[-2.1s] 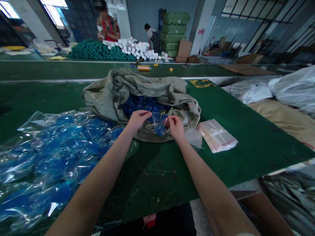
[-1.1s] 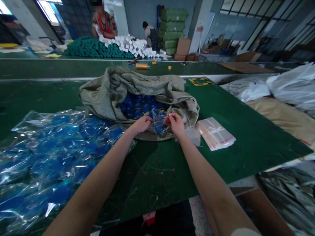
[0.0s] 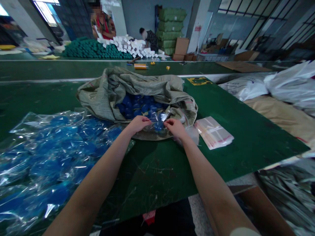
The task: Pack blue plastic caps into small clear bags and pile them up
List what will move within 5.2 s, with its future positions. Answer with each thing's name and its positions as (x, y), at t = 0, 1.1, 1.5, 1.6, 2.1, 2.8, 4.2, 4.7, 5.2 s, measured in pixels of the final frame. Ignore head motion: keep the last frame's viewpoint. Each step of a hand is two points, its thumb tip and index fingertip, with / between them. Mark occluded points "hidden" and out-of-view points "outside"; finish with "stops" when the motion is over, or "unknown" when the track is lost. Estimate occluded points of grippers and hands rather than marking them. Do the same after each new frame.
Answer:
right hand: (164, 124)/(164, 125) (163, 130)/(163, 131) (166, 126)/(166, 128) (167, 128)/(166, 130) (164, 120)/(163, 120) (167, 120)/(166, 122) (167, 120)/(167, 120) stops

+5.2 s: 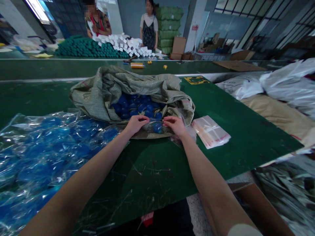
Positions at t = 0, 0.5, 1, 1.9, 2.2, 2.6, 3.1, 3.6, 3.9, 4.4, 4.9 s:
left hand: (149, 121)/(149, 120) (148, 121)/(149, 120) (148, 122)/(150, 121) (148, 121)/(150, 121) (147, 122)/(150, 121) (147, 122)/(149, 119) (151, 130)/(149, 129) (152, 129)/(150, 129) stops

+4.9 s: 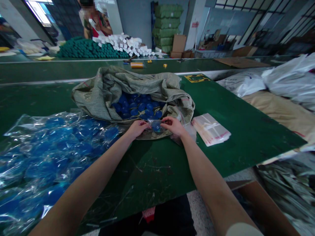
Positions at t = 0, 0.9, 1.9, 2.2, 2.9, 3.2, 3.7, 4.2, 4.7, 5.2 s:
small clear bag with blue cap: (155, 126) (154, 126) (154, 125) (154, 125) (152, 123) (152, 120) stops
left hand: (151, 125)/(150, 127) (151, 126)/(149, 127) (150, 126)/(147, 124) (148, 123)/(149, 125) (148, 123)/(147, 124) stops
right hand: (161, 126)/(162, 122) (160, 128)/(161, 123) (155, 127)/(160, 121) (156, 127)/(159, 120) (161, 119)/(161, 116) (159, 121)/(160, 122) (158, 122)/(159, 123) (157, 125)/(158, 125) (157, 123)/(157, 123) (161, 120)/(159, 122)

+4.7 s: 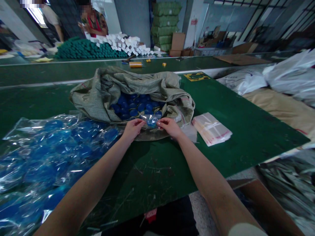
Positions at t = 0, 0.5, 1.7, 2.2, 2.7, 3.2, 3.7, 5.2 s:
small clear bag with blue cap: (151, 121) (152, 121) (152, 120) (153, 120) (150, 124) (152, 127) (154, 125) (155, 129)
left hand: (146, 122)/(145, 123) (147, 122)/(145, 123) (147, 122)/(145, 123) (144, 118)/(145, 121) (147, 122)/(147, 117) (146, 124)/(148, 119) (146, 119)/(148, 117) (150, 123)/(146, 121)
right hand: (157, 123)/(157, 124) (161, 120)/(159, 122) (159, 122)/(159, 120) (158, 125)/(160, 118) (156, 126)/(157, 123) (160, 124)/(158, 126) (162, 122)/(162, 122) (158, 124)/(158, 127)

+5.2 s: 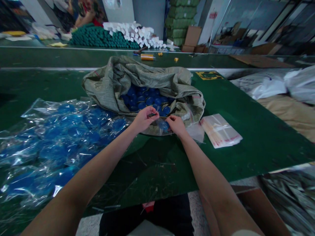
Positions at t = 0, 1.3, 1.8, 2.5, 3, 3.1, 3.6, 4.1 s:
small clear bag with blue cap: (163, 125) (160, 122) (161, 126) (154, 124) (157, 114) (159, 114) (165, 113) (162, 110)
left hand: (159, 118)/(155, 114) (150, 115)/(146, 118) (157, 114)/(155, 114) (151, 114)/(151, 110) (138, 108)/(136, 105) (145, 114)/(142, 111) (155, 109)/(147, 105) (149, 109)/(140, 109)
right hand: (166, 120)/(166, 122) (169, 117)/(168, 120) (167, 121)/(166, 121) (157, 117)/(155, 116) (166, 109)/(166, 111) (168, 107)/(168, 108) (179, 102)/(178, 104) (183, 108)/(181, 110)

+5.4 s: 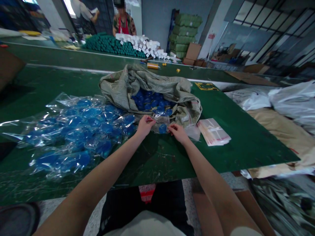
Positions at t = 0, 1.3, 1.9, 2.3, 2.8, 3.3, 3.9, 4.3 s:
small clear bag with blue cap: (161, 125) (164, 113) (164, 126) (164, 126) (161, 126) stops
left hand: (155, 121)/(152, 120) (159, 120)/(156, 116) (159, 126)/(158, 120) (161, 121)/(158, 117) (157, 120)/(153, 118) (156, 120)/(152, 117) stops
right hand: (169, 128)/(168, 129) (170, 104)/(169, 105) (169, 116)/(167, 117) (175, 116)/(175, 116) (173, 124)/(172, 125) (169, 133)/(168, 133) (169, 134)/(169, 137) (166, 123)/(165, 123)

